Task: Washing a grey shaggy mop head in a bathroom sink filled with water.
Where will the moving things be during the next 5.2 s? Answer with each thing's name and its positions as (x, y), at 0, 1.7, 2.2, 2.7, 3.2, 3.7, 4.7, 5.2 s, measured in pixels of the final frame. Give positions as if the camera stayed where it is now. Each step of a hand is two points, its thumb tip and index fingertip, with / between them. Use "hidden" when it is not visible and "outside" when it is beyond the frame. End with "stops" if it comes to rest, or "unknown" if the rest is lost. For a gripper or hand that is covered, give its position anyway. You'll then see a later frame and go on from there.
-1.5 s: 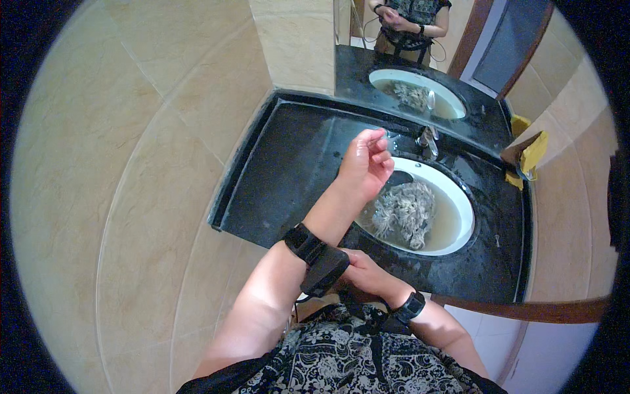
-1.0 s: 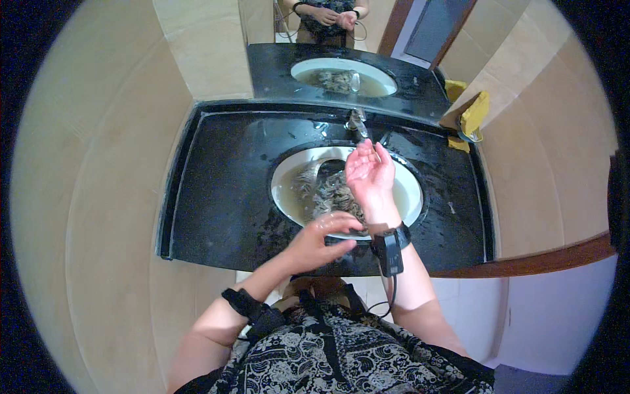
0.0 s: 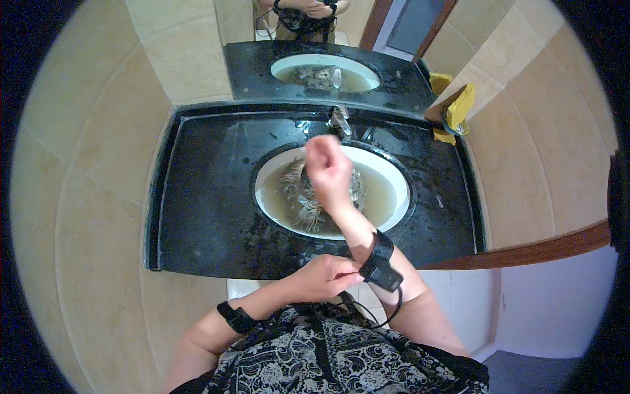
grey shaggy mop head: (311, 193) (311, 193) (311, 193) (311, 193) (311, 193) (326, 199) (337, 198) (336, 210)
left hand: (358, 281)/(359, 277) (393, 263)/(385, 250) (408, 227)/(401, 214) (393, 229)/(388, 224) (347, 210)/(341, 199) (315, 190)/(312, 197) (320, 201)/(301, 201) (332, 212)/(320, 196)
right hand: (305, 152)/(306, 151) (377, 132)/(375, 135) (373, 130)/(372, 133) (375, 136)/(377, 141) (352, 180)/(351, 176) (335, 189)/(338, 183) (357, 185)/(362, 175) (348, 204)/(353, 192)

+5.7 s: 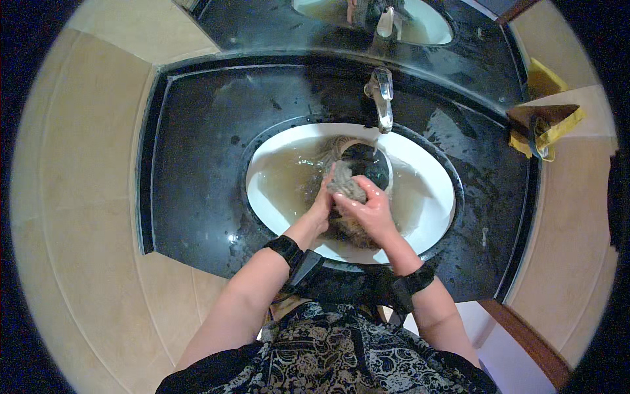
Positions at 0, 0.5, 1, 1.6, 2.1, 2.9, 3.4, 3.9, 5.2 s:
grey shaggy mop head: (349, 190) (365, 207) (360, 191) (361, 194) (354, 197) (354, 206) (348, 212) (341, 203) (337, 198)
left hand: (330, 171)/(344, 179) (355, 189)/(359, 195) (355, 234)/(357, 184) (353, 204)/(348, 174) (332, 174)/(345, 182) (344, 190)/(343, 204) (347, 210)/(338, 196) (346, 199)/(341, 166) (338, 156)/(348, 163)
right hand: (337, 199)/(343, 185) (376, 180)/(382, 182) (368, 212)/(373, 178) (375, 196)/(380, 179) (335, 229)/(331, 211) (354, 198)/(358, 198) (365, 198)/(373, 186) (345, 204)/(354, 186) (332, 188)/(342, 176)

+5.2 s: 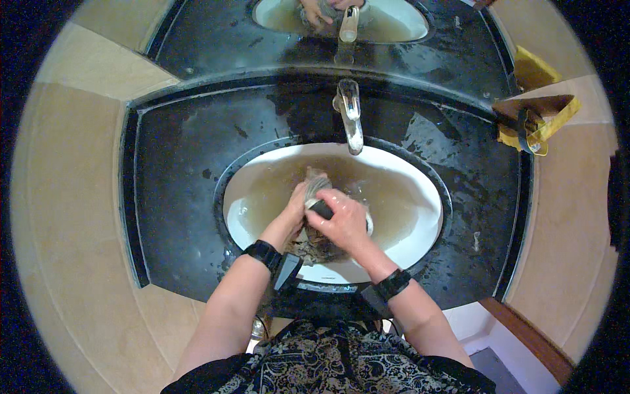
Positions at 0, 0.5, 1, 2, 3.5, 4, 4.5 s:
grey shaggy mop head: (318, 219) (318, 225) (330, 210) (326, 205) (317, 227) (323, 223) (329, 218)
left hand: (315, 175)/(327, 179) (313, 195)/(324, 198) (330, 203)/(309, 178) (298, 222)/(304, 211) (309, 246)/(308, 234) (309, 206)/(310, 189) (265, 183)/(295, 176)
right hand: (310, 212)/(319, 197) (320, 198)/(328, 205) (359, 196)/(371, 169) (375, 206)/(371, 198) (334, 196)/(352, 177) (348, 195)/(345, 198) (357, 197)/(367, 179)

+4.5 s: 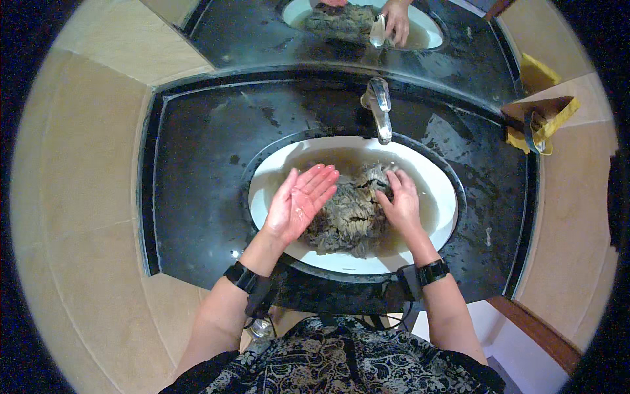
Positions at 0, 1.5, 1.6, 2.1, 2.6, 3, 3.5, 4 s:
grey shaggy mop head: (349, 212) (345, 200) stops
left hand: (296, 170)/(323, 166) (331, 234)/(335, 228) (332, 237)/(335, 232) (330, 249)/(332, 249) (323, 235)/(335, 245) (331, 240)/(334, 243) (327, 229)/(330, 234) (332, 239)/(333, 240)
right hand: (378, 190)/(388, 174) (340, 221)/(340, 221) (341, 220)/(340, 221) (325, 235)/(329, 245) (334, 236)/(341, 237) (333, 241)/(327, 231) (334, 241)/(334, 239) (354, 217)/(349, 216)

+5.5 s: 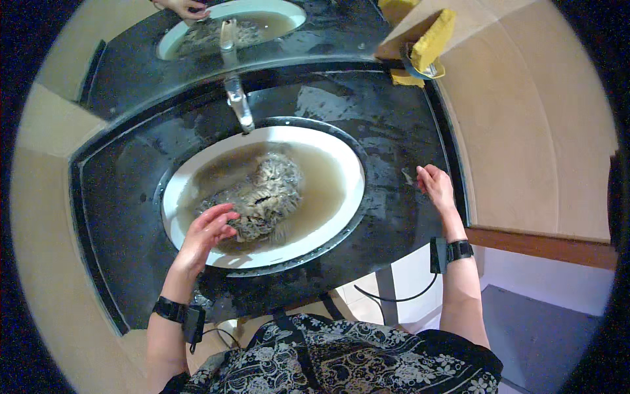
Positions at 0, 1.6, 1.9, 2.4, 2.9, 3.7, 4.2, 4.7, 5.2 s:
left hand: (224, 216)/(230, 206) (222, 168)/(215, 170) (216, 167)/(216, 170) (191, 168)/(195, 171) (271, 217)/(279, 224) (282, 207)/(280, 196) (268, 197)/(274, 200) (288, 207)/(292, 209) (278, 219)/(280, 212)
right hand: (419, 168)/(422, 179) (420, 180)/(419, 177) (417, 179)/(416, 176) (359, 166)/(356, 164) (279, 222)/(278, 212) (313, 186)/(282, 198) (331, 183)/(331, 165) (298, 210)/(294, 201) (409, 171)/(411, 170)

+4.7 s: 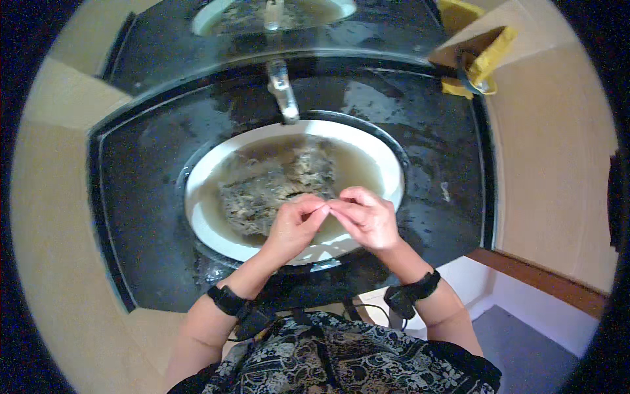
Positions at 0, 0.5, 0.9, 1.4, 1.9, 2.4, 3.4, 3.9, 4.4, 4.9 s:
grey shaggy mop head: (276, 190) (276, 190) (276, 190) (276, 190) (276, 190) (276, 190) (290, 199) (280, 202) (261, 202) (261, 202)
left hand: (327, 210)/(330, 211) (313, 219)/(315, 211) (287, 219)/(288, 213) (275, 218)/(276, 213) unknown
right hand: (337, 214)/(335, 205) (450, 188)/(451, 187) (450, 197)/(456, 198) (459, 194)/(462, 193) (446, 193)/(447, 187) (447, 200)/(448, 192) (330, 159)/(334, 164) (364, 156)/(369, 162) (302, 186)/(303, 182) (264, 222)/(261, 231)

